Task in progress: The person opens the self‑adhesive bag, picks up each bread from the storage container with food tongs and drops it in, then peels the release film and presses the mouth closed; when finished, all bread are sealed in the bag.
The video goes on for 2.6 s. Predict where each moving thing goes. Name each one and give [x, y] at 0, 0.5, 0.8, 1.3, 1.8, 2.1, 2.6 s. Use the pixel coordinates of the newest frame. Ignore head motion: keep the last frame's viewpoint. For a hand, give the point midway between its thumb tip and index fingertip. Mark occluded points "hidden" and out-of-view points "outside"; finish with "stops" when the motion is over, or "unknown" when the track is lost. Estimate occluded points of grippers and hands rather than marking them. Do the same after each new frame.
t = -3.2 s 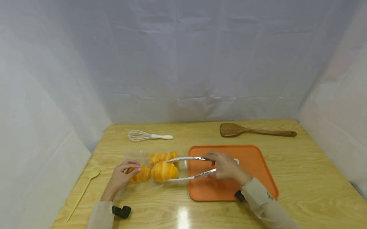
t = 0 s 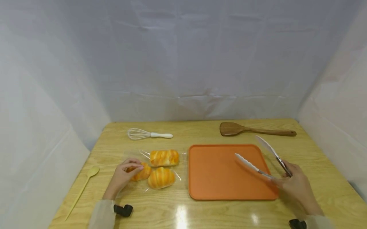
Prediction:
metal food tongs with white tips: [271, 167] [291, 168] [305, 171] [309, 175] [310, 176] [310, 176] [313, 180]
left hand: [140, 166] [140, 166] [140, 165] [140, 166] [140, 166] [140, 165] [141, 155]
right hand: [268, 167] [286, 169] [295, 174] [302, 177] [302, 179] [302, 174] [268, 157]

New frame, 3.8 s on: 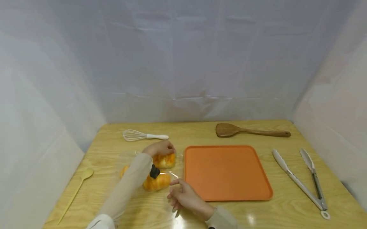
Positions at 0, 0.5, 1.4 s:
clear self-adhesive bag with bread: [154, 172] [153, 173] [160, 166]
striped oval bread roll: [158, 182] [156, 183] [171, 163]
left hand: [171, 151] [169, 152] [147, 133]
right hand: [165, 185] [164, 188] [180, 155]

